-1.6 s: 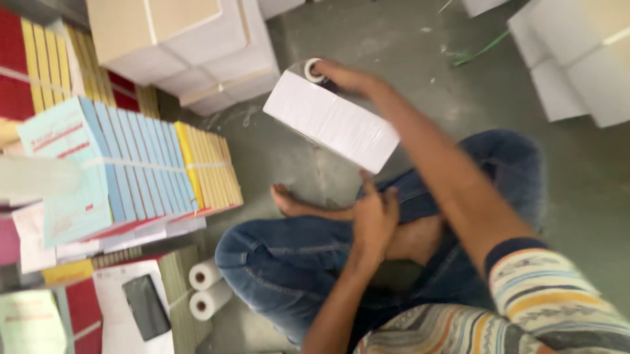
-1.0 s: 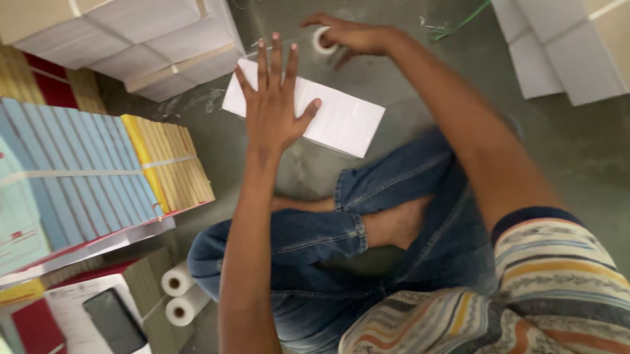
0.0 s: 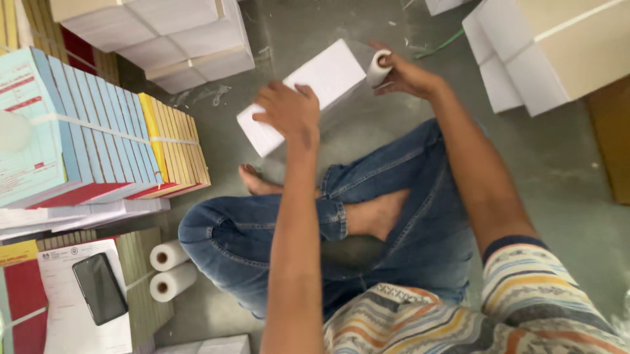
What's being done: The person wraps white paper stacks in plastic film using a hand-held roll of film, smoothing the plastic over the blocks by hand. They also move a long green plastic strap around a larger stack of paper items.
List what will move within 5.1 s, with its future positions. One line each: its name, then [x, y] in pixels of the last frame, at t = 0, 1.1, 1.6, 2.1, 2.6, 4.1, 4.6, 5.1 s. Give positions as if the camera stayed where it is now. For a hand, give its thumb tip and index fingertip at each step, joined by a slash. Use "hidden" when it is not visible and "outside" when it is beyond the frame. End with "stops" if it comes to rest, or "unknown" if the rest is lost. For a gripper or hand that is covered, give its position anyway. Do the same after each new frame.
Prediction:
film-wrapped white paper stack: [301, 96] [309, 109] [326, 119] [326, 119] [326, 119] [285, 122] [285, 127] [303, 249]
small roll of plastic film: [379, 67] hidden [427, 254] [427, 241] [558, 196] [534, 184] stops
left hand: [299, 84]/[280, 86] [354, 105]/[334, 54] [325, 30]/[315, 8] [357, 56]/[345, 19] [415, 117]/[420, 95] [243, 98]/[231, 109] [255, 116]/[235, 121] [259, 313]/[217, 299]
right hand: [383, 61]/[372, 46] [304, 267]/[312, 217] [437, 265]/[401, 239] [452, 238]/[404, 227] [573, 200]/[548, 188] [341, 101]/[351, 92] [335, 111]/[335, 108] [381, 189]/[375, 184]

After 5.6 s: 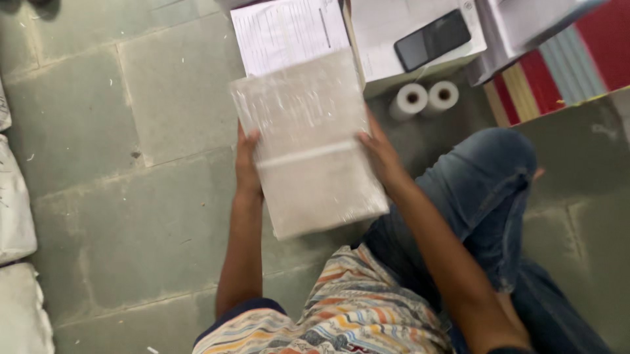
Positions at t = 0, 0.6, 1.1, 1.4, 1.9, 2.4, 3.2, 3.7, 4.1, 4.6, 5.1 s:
film-wrapped white paper stack: [310, 146] [308, 102] [439, 134] hidden hidden hidden hidden hidden hidden hidden hidden
long green plastic strap: outside outside outside outside outside outside outside outside outside outside [603, 349]
left hand: [256, 136]/[253, 108] [265, 96]/[260, 93] [517, 204]/[537, 187] [544, 206]/[557, 184] [541, 199]/[549, 183] [540, 197]/[547, 183] [543, 197]/[551, 182] [541, 195]/[554, 181] [539, 195]/[548, 181] [547, 193]/[557, 177] [587, 290]/[620, 274]
right hand: [362, 136]/[360, 108] [356, 153]/[362, 127] outside outside outside outside outside outside outside outside [578, 333]/[585, 332]

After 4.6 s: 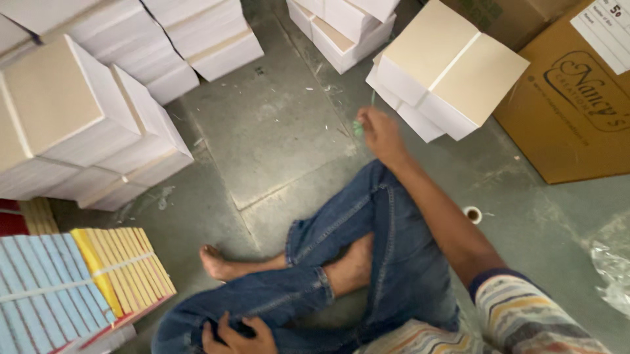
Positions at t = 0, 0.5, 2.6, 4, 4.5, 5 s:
long green plastic strap: [360, 126] [355, 218] [333, 214] [523, 218] [513, 222] [506, 219]
left hand: [241, 314]/[225, 313] [308, 281]/[282, 269] [366, 218]/[390, 230] [354, 224]/[379, 231] [356, 225]/[384, 235] [364, 226]/[393, 235]
right hand: [367, 110]/[363, 109] [344, 334]/[340, 324] [376, 340]/[365, 336] [400, 154]/[403, 147] [378, 159]/[378, 157] [415, 144]/[415, 150]

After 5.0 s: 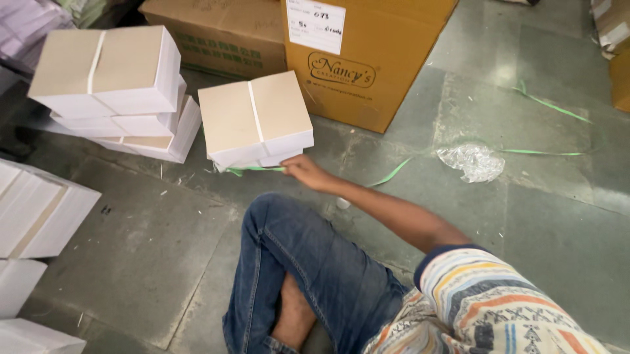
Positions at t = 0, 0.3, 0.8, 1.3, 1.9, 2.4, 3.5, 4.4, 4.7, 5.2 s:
long green plastic strap: [392, 174] [422, 73] [521, 118] stops
banded white paper stack with tan cover: [256, 115] [256, 115] [256, 115] [265, 127] [265, 120] [275, 127] [271, 144] [160, 326] [172, 325] [174, 336]
left hand: [294, 261]/[322, 250] [293, 259]/[320, 247] [278, 302]/[295, 287] outside [264, 267]/[258, 255] [225, 124]/[216, 142] [232, 152]/[231, 159] outside outside outside
right hand: [290, 169]/[294, 173] [498, 60]/[494, 86] [372, 166]/[378, 139] [317, 126]/[314, 131] [311, 144]/[311, 146] [315, 133]/[313, 138] [300, 130]/[302, 127] [226, 279]/[198, 250] [235, 275]/[205, 252] [232, 289]/[185, 261]

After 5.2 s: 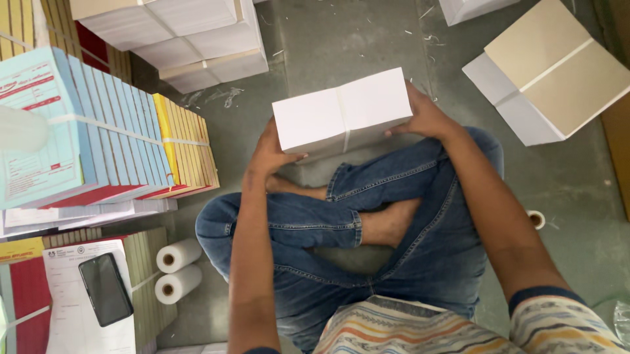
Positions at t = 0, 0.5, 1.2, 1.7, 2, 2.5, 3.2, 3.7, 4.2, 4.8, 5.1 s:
banded white paper stack with tan cover: [344, 113] [344, 114] [344, 116] [333, 100] [338, 109] [342, 98] [357, 148] [355, 177] [352, 167] [330, 128] [335, 138]
left hand: [305, 158]/[287, 111] [307, 162]/[289, 109] [388, 131]/[368, 71] [324, 138]/[271, 97] [321, 147]/[277, 97] [315, 142]/[282, 89] [321, 184]/[296, 138] [328, 222]/[302, 184] [325, 200]/[294, 157] [320, 168]/[263, 122] [321, 180]/[270, 127]
right hand: [388, 137]/[391, 79] [386, 139]/[390, 79] [389, 131]/[393, 68] [385, 106]/[386, 61] [385, 109]/[372, 86] [375, 119]/[382, 80] [389, 170]/[402, 111] [390, 201]/[400, 143] [381, 185]/[393, 116] [362, 156]/[380, 87] [362, 167]/[379, 95]

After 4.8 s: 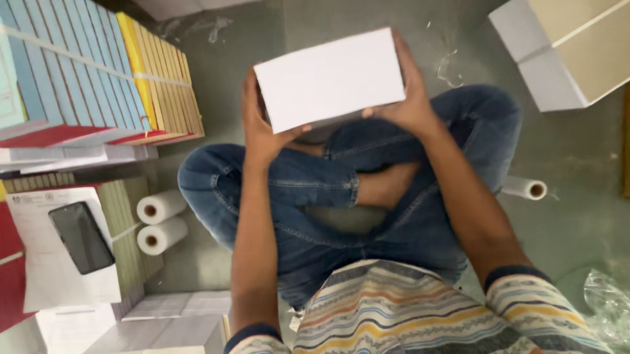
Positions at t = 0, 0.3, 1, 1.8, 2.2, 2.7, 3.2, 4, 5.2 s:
small roll of plastic film: [525, 188] [525, 188] [525, 188] [525, 188] [525, 188] [525, 188] [544, 154] [398, 184] [397, 192]
banded white paper stack with tan cover: [331, 82] [336, 94] [335, 81] [333, 100] [332, 102] [329, 107] stops
left hand: [316, 128]/[254, 69] [317, 142]/[262, 76] [312, 118]/[266, 67] [316, 145]/[261, 88] [309, 173]/[245, 93] [241, 214]/[203, 178] [383, 223]/[372, 206] [387, 206]/[376, 183] [371, 218]/[386, 203]
right hand: [364, 117]/[392, 36] [362, 130]/[390, 46] [368, 90]/[368, 65] [363, 134]/[366, 83] [367, 141]/[380, 63] [543, 189]/[610, 169] [525, 182]/[552, 176] [384, 209]/[420, 157] [395, 224]/[410, 147]

